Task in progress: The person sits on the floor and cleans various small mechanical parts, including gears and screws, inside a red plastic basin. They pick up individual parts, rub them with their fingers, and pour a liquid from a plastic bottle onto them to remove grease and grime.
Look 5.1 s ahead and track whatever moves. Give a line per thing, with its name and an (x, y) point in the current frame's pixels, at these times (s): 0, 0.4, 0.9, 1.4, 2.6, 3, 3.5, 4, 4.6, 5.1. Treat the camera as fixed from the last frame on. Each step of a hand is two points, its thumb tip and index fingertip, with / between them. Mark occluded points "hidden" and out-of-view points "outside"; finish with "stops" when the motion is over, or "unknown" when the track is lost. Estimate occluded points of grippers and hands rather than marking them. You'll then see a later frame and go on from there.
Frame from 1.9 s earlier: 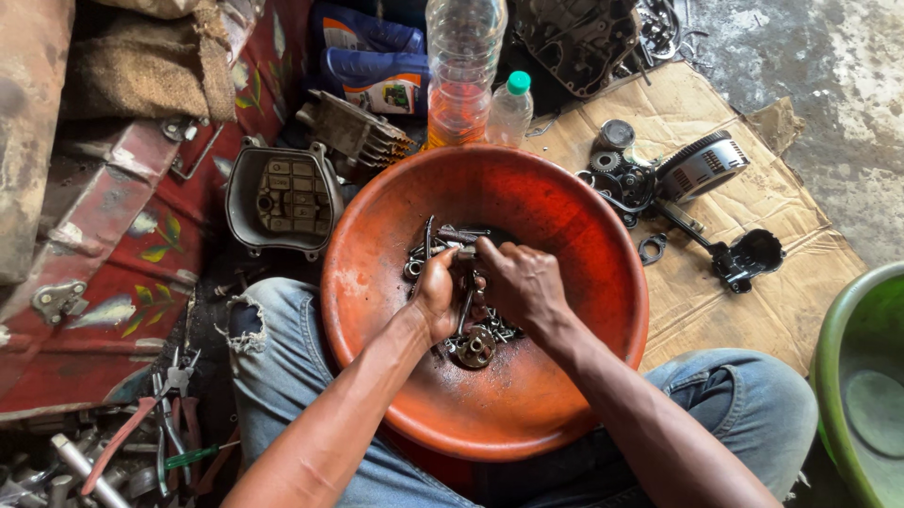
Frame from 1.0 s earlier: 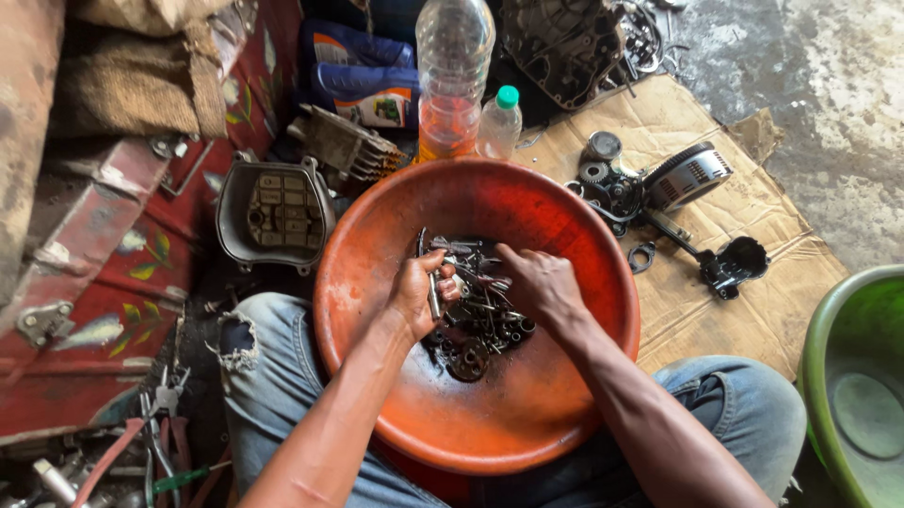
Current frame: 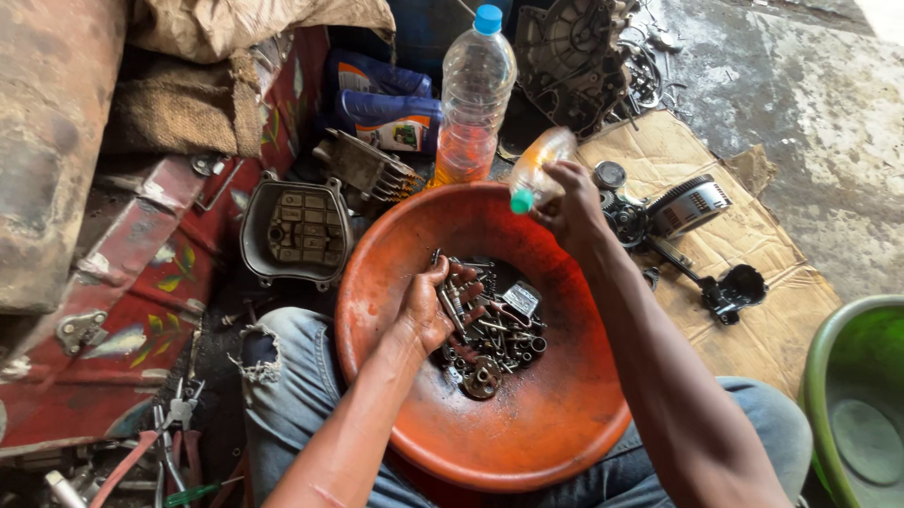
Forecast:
small plastic bottle with green cap: (541, 167) (578, 218) (591, 216) (563, 225) (541, 248) (573, 221) (574, 222) (560, 228) stops
bunch of steel pins: (452, 303) (479, 310) (484, 307) (480, 308) (469, 297) (477, 295) (478, 292) (471, 299) (464, 295) (460, 292)
left hand: (443, 262)/(457, 269) (475, 276)/(491, 275) (478, 274)/(499, 271) (472, 272)/(499, 272) (471, 281)/(472, 268) (491, 301)/(493, 280) (489, 301)/(497, 285) (472, 280)/(477, 270) (456, 273)/(466, 272) (451, 272)/(461, 269)
right hand: (550, 166)/(553, 164) (562, 230)/(563, 204) (564, 236)/(568, 211) (545, 250)/(551, 229) (536, 255)/(533, 239) (564, 249)/(556, 233) (565, 243)/(559, 227) (551, 243)/(554, 224) (543, 258)/(547, 230) (542, 256)/(546, 230)

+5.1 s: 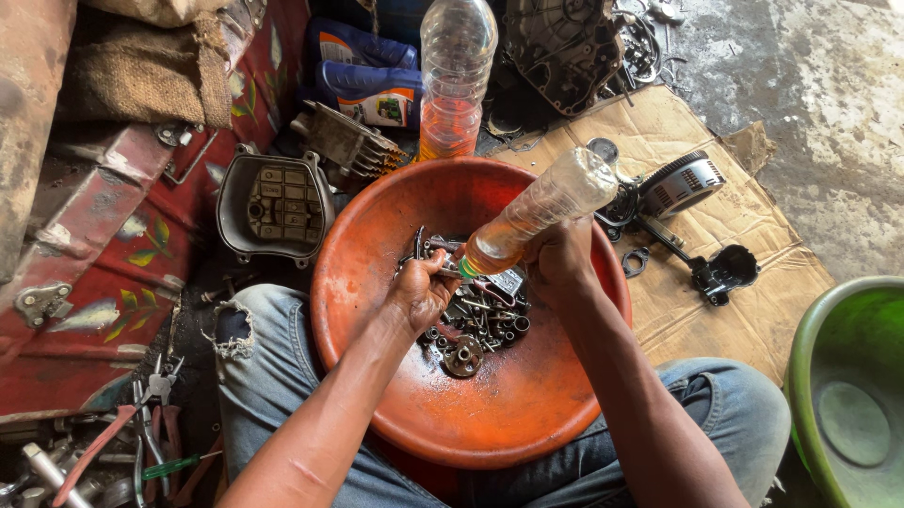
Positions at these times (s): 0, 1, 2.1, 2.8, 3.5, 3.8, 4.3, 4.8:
small plastic bottle with green cap: (541, 212) (532, 128) (503, 125) stops
bunch of steel pins: (446, 272) (470, 244) (541, 238) hidden hidden hidden hidden hidden
small rectangular scrubbing brush: (507, 282) (507, 282) (507, 282) (507, 277) (507, 272) (517, 255) (509, 268) (514, 265)
left hand: (438, 252)/(449, 249) (467, 248)/(472, 227) (551, 211)/(549, 201) (649, 154)/(641, 169) (466, 293)/(470, 269) (436, 313)/(460, 307) (420, 303)/(424, 283) (403, 301)/(411, 289)
right hand: (528, 236)/(533, 210) (556, 129)/(542, 130) (656, 181)/(651, 181) (685, 198)/(680, 199) (503, 291)/(496, 268) (525, 253)/(511, 240) (520, 271)/(514, 262) (525, 270)/(522, 268)

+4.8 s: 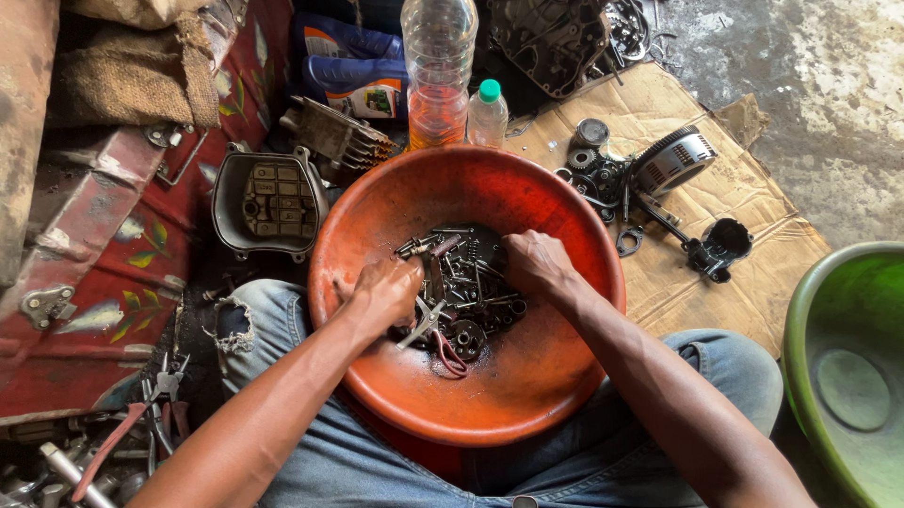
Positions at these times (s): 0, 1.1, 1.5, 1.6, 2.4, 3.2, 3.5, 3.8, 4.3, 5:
small rectangular scrubbing brush: (503, 257) (497, 230) (451, 263) (463, 248) (483, 247) (452, 260) (491, 223) (488, 247) (451, 270) (458, 275)
small steel gear: hidden (427, 247) (444, 261) (446, 263) (434, 262) (443, 261) (446, 261) (439, 263) stops
left hand: (395, 296)/(403, 284) (425, 217)/(436, 234) (446, 238)/(467, 238) (446, 245)/(465, 243) (428, 240)/(447, 239) (439, 242)/(461, 236) (439, 241)/(459, 236) (435, 240)/(451, 234) (438, 251)/(458, 236) (444, 250)/(461, 236)
right hand: (513, 260)/(510, 258) (486, 240)/(503, 241) (457, 256)/(468, 241) (457, 252)/(469, 242) (485, 257)/(492, 243) (450, 264)/(465, 239) (491, 231)/(497, 220) (497, 254)/(501, 239) (444, 272)/(444, 267) (446, 277)/(449, 275)

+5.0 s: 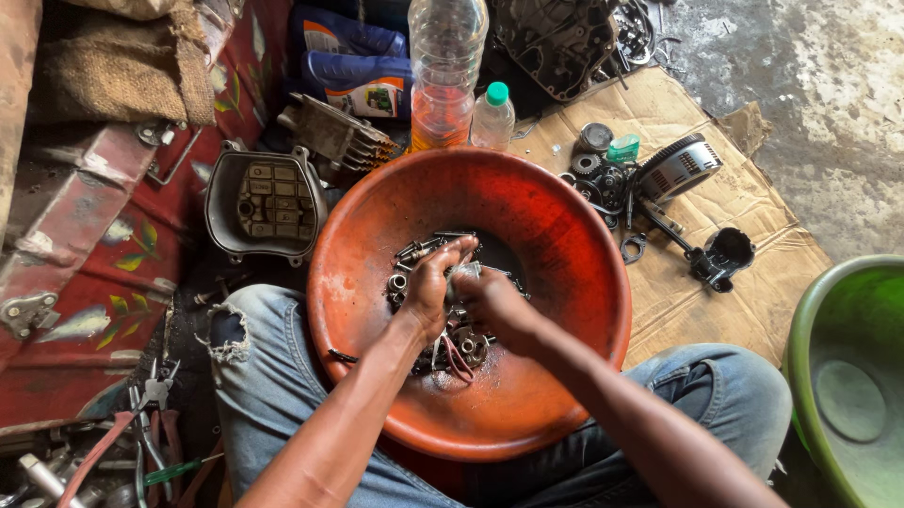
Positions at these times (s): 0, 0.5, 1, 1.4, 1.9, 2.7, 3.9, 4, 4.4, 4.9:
small rectangular scrubbing brush: (463, 278) (496, 263) (456, 259) (457, 256) (450, 265) (463, 251) (504, 249) (500, 250) (451, 253) (455, 248)
small steel gear: (441, 270) (440, 270) (436, 271) (436, 268) (435, 274) (438, 273) (440, 261) (435, 259) (432, 253) (440, 257)
left hand: (451, 253)/(469, 239) (440, 247)/(441, 248) (430, 247)/(454, 247) (424, 234)/(457, 231) (441, 249)/(462, 236) (434, 252)/(438, 247) (427, 224)/(437, 243) (422, 228)/(436, 245) (426, 242)/(441, 241) (432, 238)/(457, 244)
right hand: (454, 281)/(456, 278) (511, 265)/(510, 243) (452, 266)/(456, 257) (451, 270)/(463, 262) (450, 280)/(456, 262) (474, 273)/(470, 248) (504, 248)/(518, 240) (501, 241)/(517, 242) (449, 266)/(458, 255) (451, 256)/(452, 251)

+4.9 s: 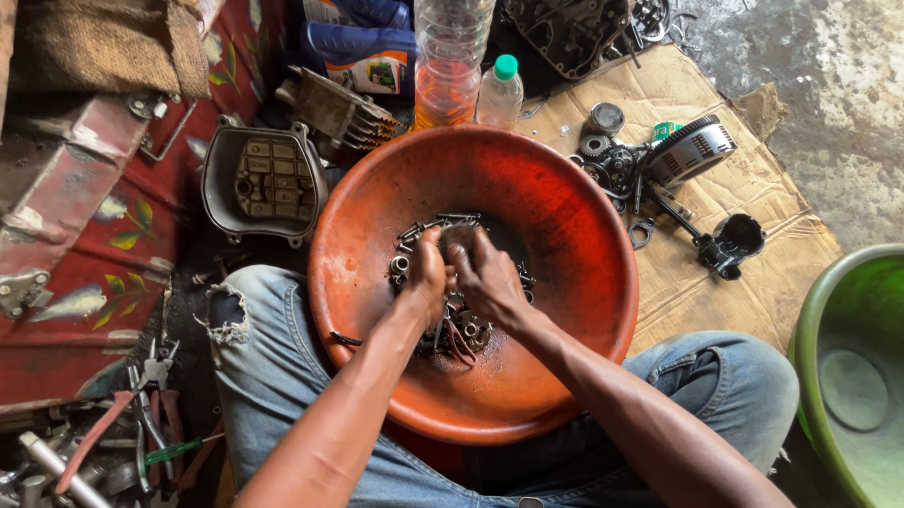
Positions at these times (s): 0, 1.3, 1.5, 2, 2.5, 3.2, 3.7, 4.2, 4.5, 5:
small rectangular scrubbing brush: (458, 238) (472, 228) (468, 235) (452, 260) (457, 261) (467, 252) (476, 261) stops
small steel gear: (442, 247) (456, 256) (450, 257) hidden hidden (429, 250) (422, 242) (412, 242) (447, 254) (459, 257)
red-handled scissors: (453, 333) (453, 333) (453, 333) (453, 333) (453, 333) (453, 333) (459, 334) (487, 221) (513, 195) (512, 197)
left hand: (434, 228)/(460, 234) (452, 235)/(467, 235) (445, 235)/(459, 232) (441, 233)/(464, 215) (456, 241)/(464, 221) (431, 226)/(432, 228) (421, 215)/(427, 221) (401, 212)/(417, 220) (441, 232)/(455, 233) (457, 233)/(471, 238)
right hand: (454, 247)/(455, 241) (464, 237)/(471, 234) (464, 241)/(474, 237) (455, 277)/(461, 262) (461, 279)/(462, 273) (486, 287)/(449, 265) (452, 307)/(420, 310) (485, 248)/(484, 241) (493, 229)/(499, 211) (488, 224)/(493, 216)

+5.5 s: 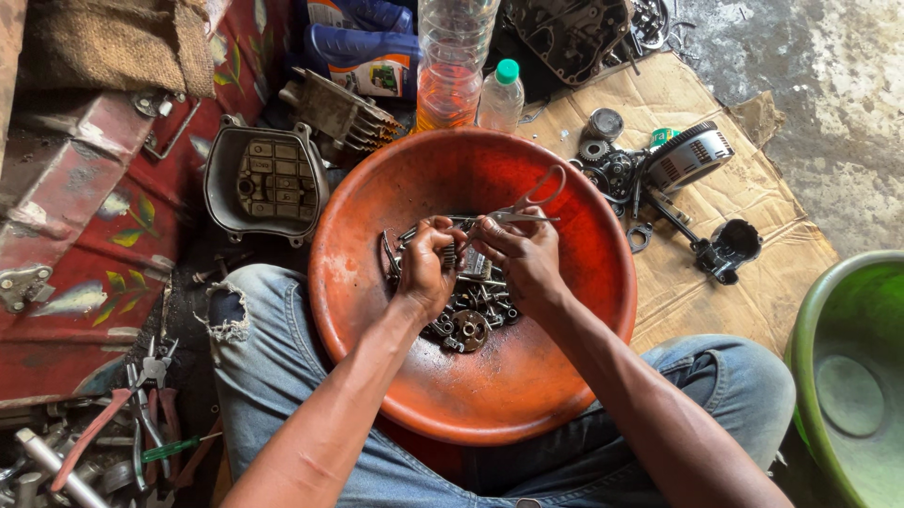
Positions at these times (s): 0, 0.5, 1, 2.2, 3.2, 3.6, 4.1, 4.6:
small steel gear: (451, 255) (456, 258) (455, 251) (454, 255) (460, 258) (458, 260) (451, 258) (422, 246)
red-handled scissors: (521, 207) (523, 218) (533, 211) (528, 217) (519, 221) (526, 211) (531, 212) (466, 253)
left hand: (446, 238)/(448, 221) (451, 243)/(446, 225) (449, 237)/(439, 225) (454, 240)/(441, 224) (460, 237)/(450, 227) (459, 237)/(449, 227) (456, 242)/(443, 226) (417, 219)/(421, 225)
right hand: (493, 223)/(505, 214) (486, 230)/(493, 212) (494, 219)/(504, 203) (497, 226)/(506, 211) (486, 234)/(498, 215) (491, 229)/(499, 212) (490, 227)/(499, 211) (489, 293)/(474, 281)

